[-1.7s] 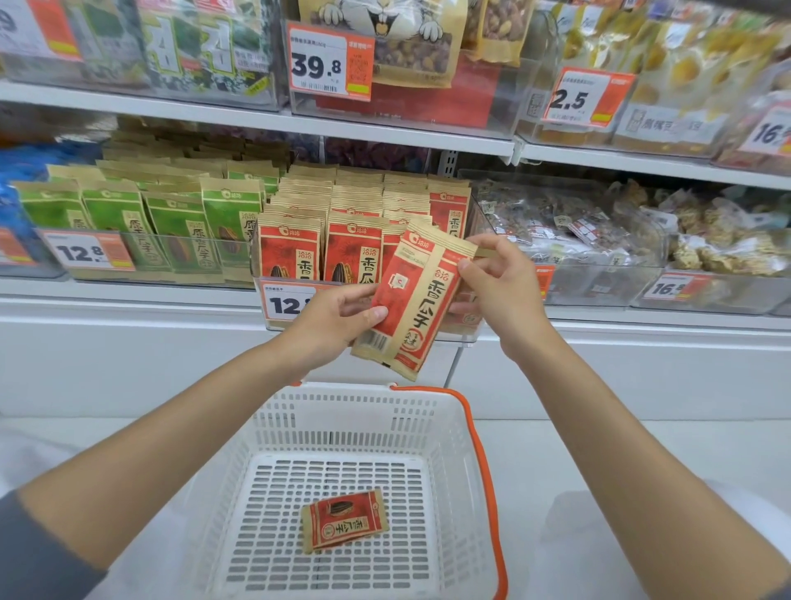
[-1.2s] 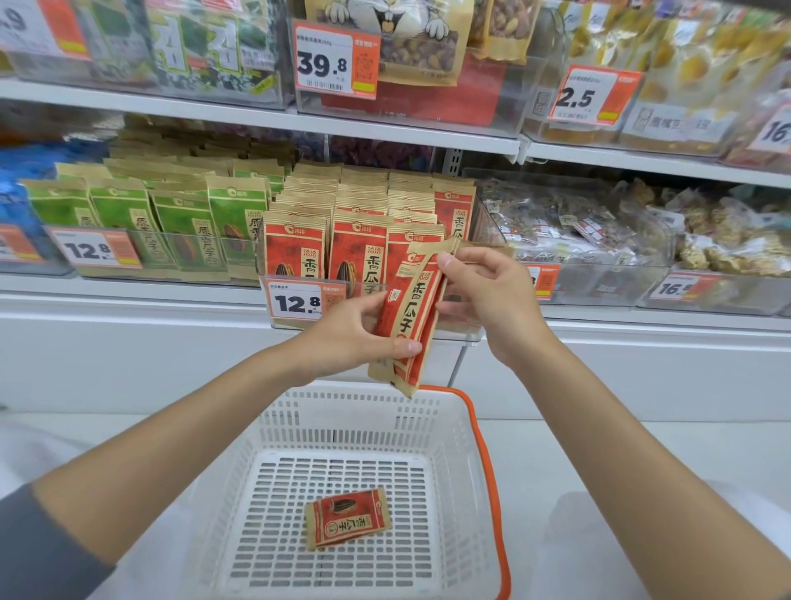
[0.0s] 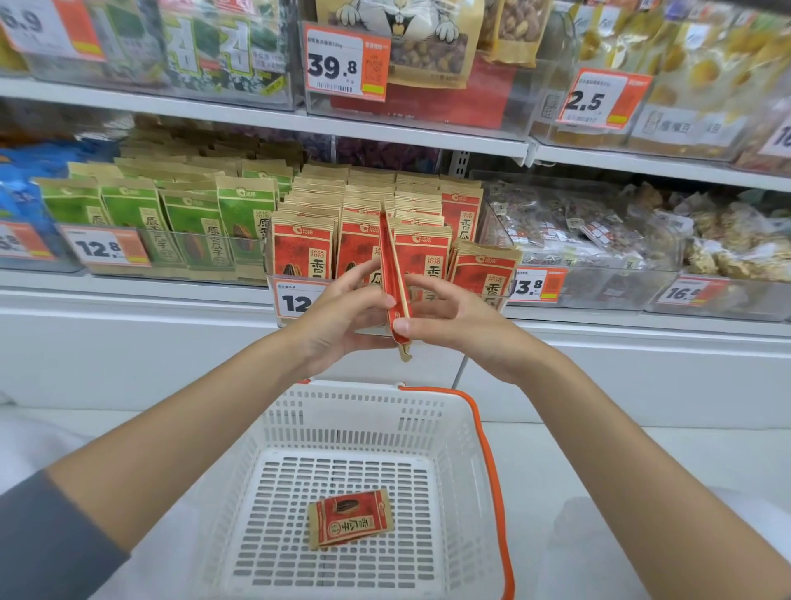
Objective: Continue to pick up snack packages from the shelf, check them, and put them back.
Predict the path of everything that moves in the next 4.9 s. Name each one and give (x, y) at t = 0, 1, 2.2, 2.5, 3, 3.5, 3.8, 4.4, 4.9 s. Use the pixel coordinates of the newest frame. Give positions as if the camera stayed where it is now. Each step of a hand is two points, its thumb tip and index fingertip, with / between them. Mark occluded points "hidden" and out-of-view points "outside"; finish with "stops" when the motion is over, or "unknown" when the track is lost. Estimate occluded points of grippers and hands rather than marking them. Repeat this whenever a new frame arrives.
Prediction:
red and tan sunflower seed packet: (394, 282) (460, 206) (476, 205) (469, 225) (469, 224) (469, 224) hidden hidden hidden
red and tan sunflower seed packet: (460, 213) (460, 213) (460, 213) (460, 213) (461, 210) (494, 147) (441, 206) (421, 293) (411, 260)
left hand: (399, 305)/(397, 263) (438, 218)/(454, 199) (461, 190)/(466, 186) (445, 201)/(452, 203) (431, 204)/(435, 206) (425, 176)/(427, 155) (422, 205)/(436, 203) (398, 294)/(405, 286) (390, 269)/(392, 269)
right hand: (395, 328)/(396, 281) (464, 223)/(501, 127) (493, 208)/(484, 198) (485, 222)/(477, 222) (473, 212)/(472, 209) (528, 100)/(517, 90) (486, 136)/(471, 132) (450, 235)/(452, 244) (476, 261)/(474, 207)

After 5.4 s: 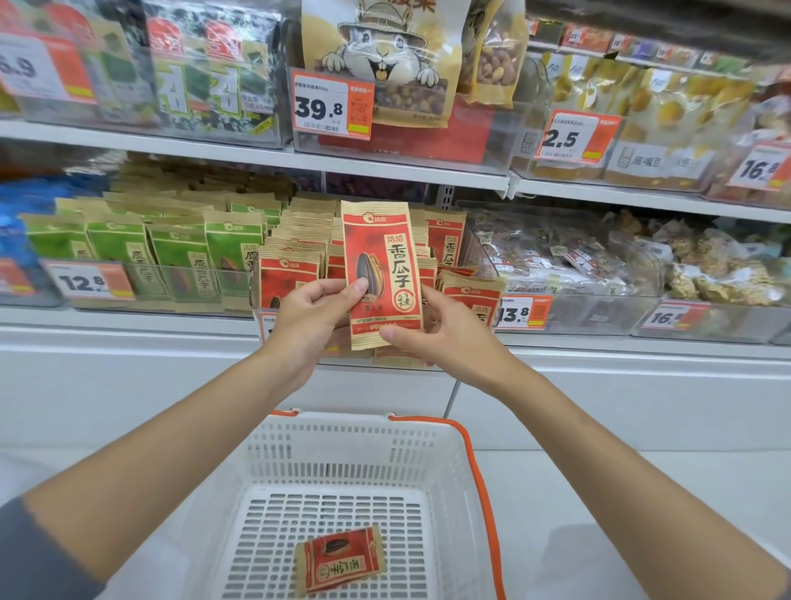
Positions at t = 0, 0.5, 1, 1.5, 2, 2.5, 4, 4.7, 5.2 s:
red and tan sunflower seed packet: (382, 275) (387, 269) (385, 268) (378, 262) (405, 317) (408, 328) (401, 344) (423, 308) (492, 181)
left hand: (362, 285)/(360, 289) (370, 288)/(367, 285) (362, 283)/(356, 274) (386, 297)/(389, 276) (403, 361)/(410, 305) (410, 365)/(428, 326) (424, 365)/(423, 288) (416, 323)/(434, 282) (459, 198)/(465, 175)
right hand: (381, 330)/(387, 294) (420, 341)/(409, 297) (427, 341)/(408, 296) (407, 339)/(395, 293) (417, 284)/(442, 224) (416, 278)/(425, 236) (412, 287)/(412, 267) (433, 286)/(453, 233) (512, 170)/(527, 140)

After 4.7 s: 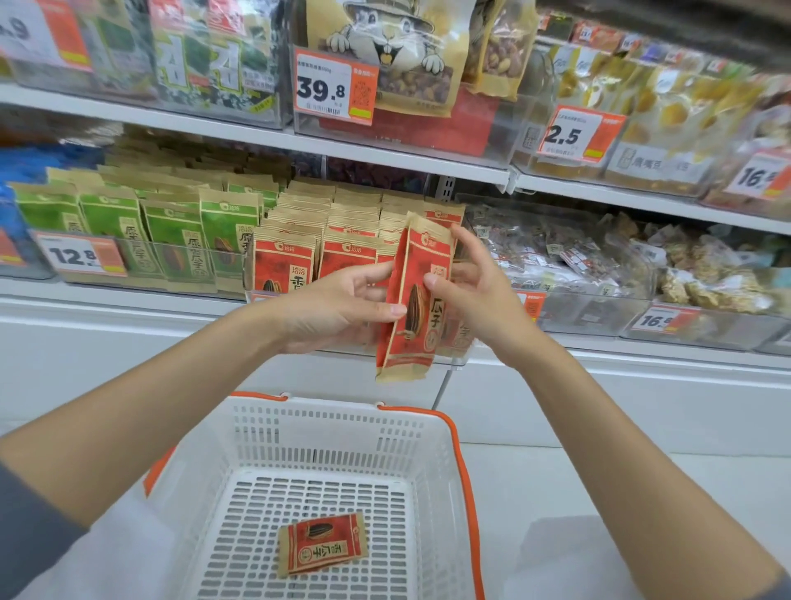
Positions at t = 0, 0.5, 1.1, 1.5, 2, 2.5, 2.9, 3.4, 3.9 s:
red and tan sunflower seed packet: (415, 298) (491, 175) (446, 247) (447, 255) (447, 255) hidden hidden hidden hidden
red and tan sunflower seed packet: (444, 215) (444, 215) (444, 215) (443, 224) (461, 197) (432, 222) (392, 289) (367, 276) (361, 281)
left hand: (408, 313)/(428, 273) (458, 191)/(465, 168) (436, 225)/(442, 225) (415, 234)/(430, 230) (420, 210)/(427, 189) (405, 228)/(414, 223) (362, 297)/(366, 283) (340, 290)/(337, 288) (334, 290)/(341, 287)
right hand: (427, 277)/(449, 226) (512, 165)/(528, 136) (462, 241)/(450, 241) (449, 226)/(451, 208) (484, 177)/(476, 182) (457, 157)/(468, 176) (434, 236)/(438, 235) (337, 325)/(371, 277) (380, 351)/(381, 271)

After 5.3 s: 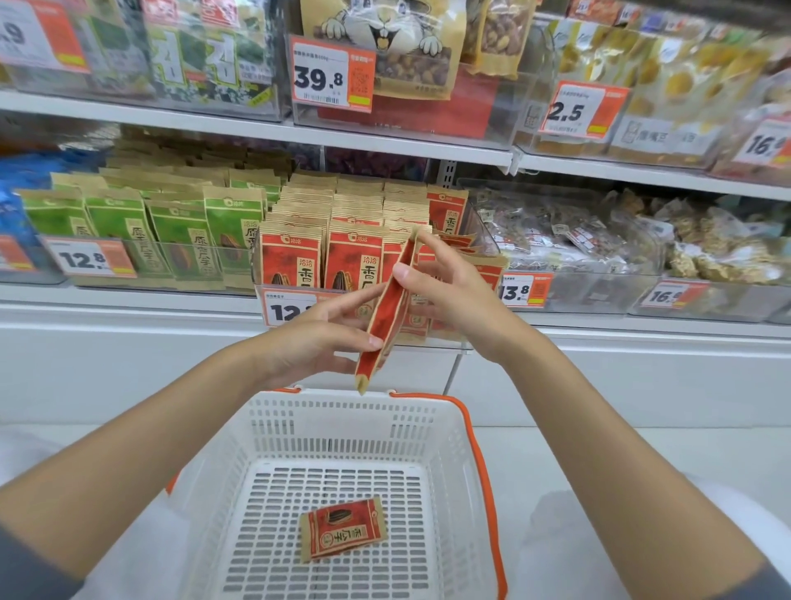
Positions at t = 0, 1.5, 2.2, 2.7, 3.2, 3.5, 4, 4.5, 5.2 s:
red and tan sunflower seed packet: (389, 309) (377, 262) (365, 252) (360, 257) (362, 265) (362, 270) (370, 315) (377, 317) (451, 210)
left hand: (381, 348)/(397, 289) (362, 283)/(377, 262) (350, 279)/(359, 259) (368, 275)/(381, 265) (368, 288)/(381, 267) (375, 296)/(380, 270) (365, 339)/(397, 320) (369, 345)/(403, 322) (426, 228)/(434, 192)
right hand: (388, 267)/(404, 228) (369, 298)/(397, 269) (398, 319)/(391, 257) (371, 327)/(372, 265) (384, 335)/(369, 276) (382, 336)/(368, 278) (382, 291)/(409, 221) (387, 293)/(400, 224) (468, 190)/(485, 157)

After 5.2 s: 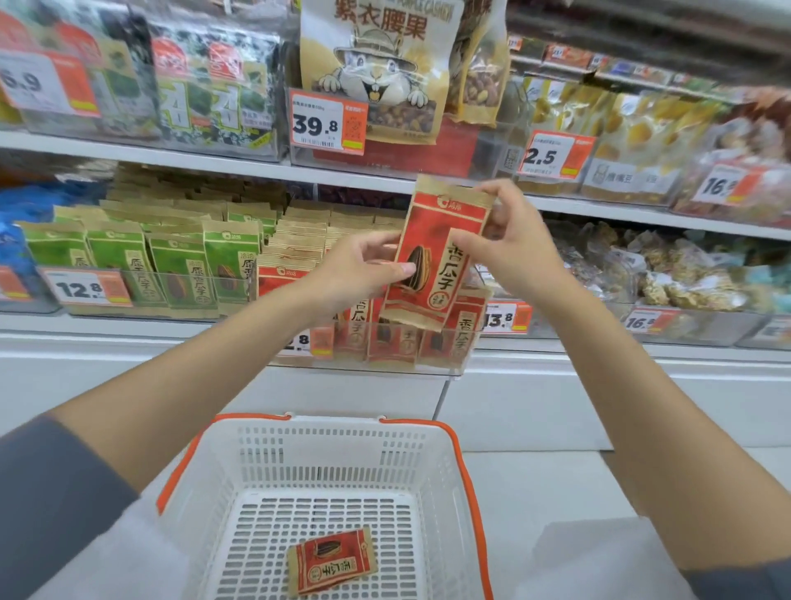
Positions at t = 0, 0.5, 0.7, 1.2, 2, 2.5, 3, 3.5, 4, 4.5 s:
red and tan sunflower seed packet: (435, 254) (461, 213) (455, 223) (440, 232) (436, 257) stops
red and tan sunflower seed packet: (433, 243) (433, 243) (433, 243) (433, 243) (433, 243) (431, 237) (437, 237) (456, 200) (387, 316) (387, 351)
left hand: (413, 266)/(421, 233) (441, 227)/(447, 215) (440, 235)/(446, 225) (429, 242)/(434, 237) (413, 254)/(423, 233) (417, 257)/(421, 236) (417, 256)/(421, 241) (436, 218)/(443, 217) (372, 328)/(377, 324) (364, 366)/(367, 359)
right hand: (451, 233)/(466, 205) (476, 211)/(483, 202) (475, 230)/(475, 225) (462, 223)/(454, 219) (452, 250)/(446, 254) (442, 241)/(447, 220) (453, 224)/(446, 224) (497, 151)/(485, 145) (421, 263)/(410, 259) (430, 334)/(426, 294)

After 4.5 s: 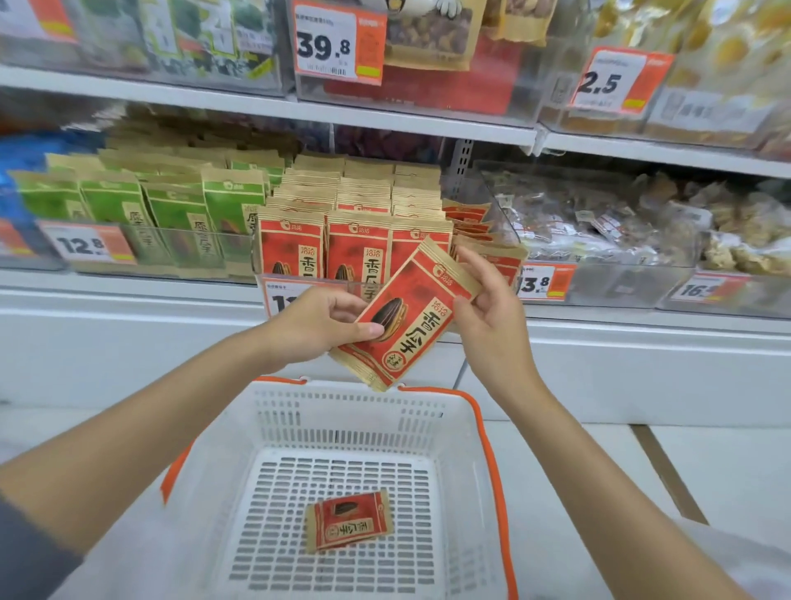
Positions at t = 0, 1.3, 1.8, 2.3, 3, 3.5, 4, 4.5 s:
red and tan sunflower seed packet: (407, 314) (423, 323) (410, 336) (433, 391) (435, 388) (436, 380) (427, 357) (417, 318)
left hand: (380, 331)/(384, 324) (433, 362)/(428, 307) (420, 371)/(429, 366) (419, 430)/(461, 387) (445, 409)/(445, 391) (428, 370)/(448, 358) (407, 335)/(420, 320) (392, 304)/(402, 281)
right hand: (456, 296)/(452, 250) (415, 409)/(421, 343) (417, 405)/(419, 346) (441, 354)/(474, 292) (432, 357)/(486, 291) (466, 337)/(494, 323) (473, 333)/(494, 293) (426, 398)/(438, 311)

